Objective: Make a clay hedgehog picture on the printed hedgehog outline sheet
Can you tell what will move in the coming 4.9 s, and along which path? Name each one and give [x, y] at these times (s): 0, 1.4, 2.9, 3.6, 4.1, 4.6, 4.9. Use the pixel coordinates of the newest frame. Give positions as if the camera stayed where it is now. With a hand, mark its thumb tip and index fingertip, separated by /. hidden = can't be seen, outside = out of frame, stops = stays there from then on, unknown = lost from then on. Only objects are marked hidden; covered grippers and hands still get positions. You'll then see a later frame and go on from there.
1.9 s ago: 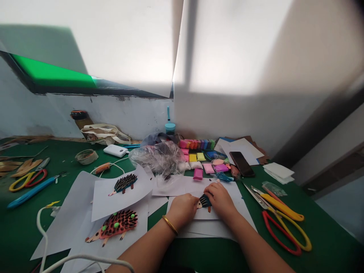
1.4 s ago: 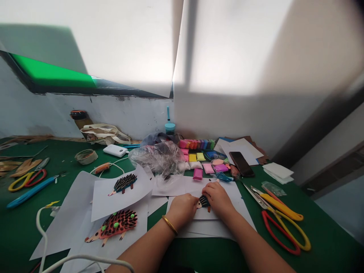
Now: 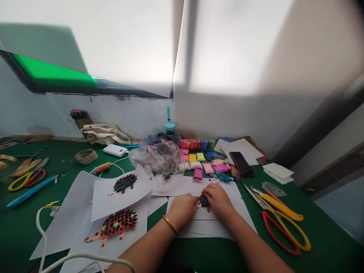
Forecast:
left hand: [196, 203]/[198, 204] [190, 193]/[194, 191] [192, 193]/[193, 198] [193, 195]/[191, 203] stops
right hand: [205, 192]/[202, 195] [218, 190]/[211, 186] [210, 193]/[206, 193] [208, 196]/[203, 197] [208, 196]/[202, 187] [208, 196]/[200, 188] [209, 194]/[205, 191]

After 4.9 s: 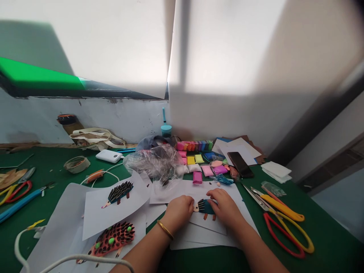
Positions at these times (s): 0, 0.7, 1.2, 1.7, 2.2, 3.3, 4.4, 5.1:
left hand: [194, 202]/[192, 209] [194, 206]/[201, 199] stops
right hand: [210, 200]/[206, 196] [208, 200]/[202, 199] [207, 200]/[205, 203] [206, 200]/[204, 203] [207, 198]/[204, 201] [210, 195]/[204, 194] [220, 189]/[213, 185] [222, 187]/[217, 185]

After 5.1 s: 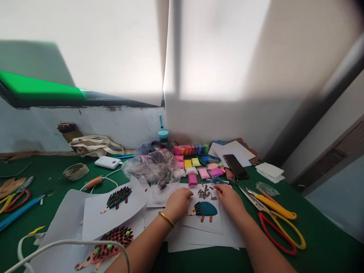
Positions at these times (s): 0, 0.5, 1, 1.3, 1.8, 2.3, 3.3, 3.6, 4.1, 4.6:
left hand: [189, 198]/[195, 196] [186, 205]/[192, 205] [184, 206]/[192, 204] [186, 208]/[193, 202] [184, 192]/[184, 199] [199, 224]/[195, 202] [203, 224]/[201, 207] [202, 223]/[200, 206] [199, 224]/[198, 206] [198, 227]/[198, 201]
right hand: [218, 189]/[214, 187] [214, 190]/[213, 190] [221, 189]/[217, 188] [221, 191]/[218, 191] [219, 190]/[215, 188] [209, 201]/[204, 200] [208, 206]/[203, 206] stops

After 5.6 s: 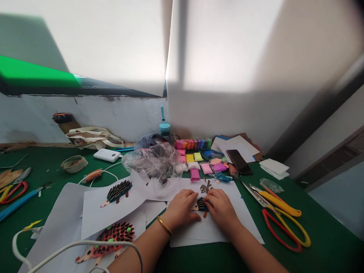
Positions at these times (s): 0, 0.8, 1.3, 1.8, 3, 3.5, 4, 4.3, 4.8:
right hand: [208, 201]/[204, 202] [208, 200]/[204, 203] [208, 200]/[205, 202] [209, 204]/[204, 205] [217, 188]/[215, 188] [225, 185]/[224, 187] [223, 188]/[219, 187] [215, 194]/[211, 196] [212, 202]/[208, 203]

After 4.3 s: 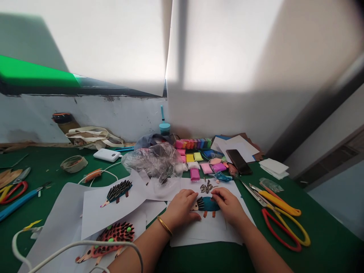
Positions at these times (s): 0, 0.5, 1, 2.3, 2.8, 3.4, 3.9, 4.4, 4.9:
right hand: [215, 194]/[211, 195] [212, 202]/[208, 203] [209, 202]/[207, 204] [207, 202]/[206, 205] [207, 203]/[205, 206] [219, 191]/[210, 188] [221, 189]/[215, 186] [212, 203]/[211, 205] [209, 204]/[208, 206]

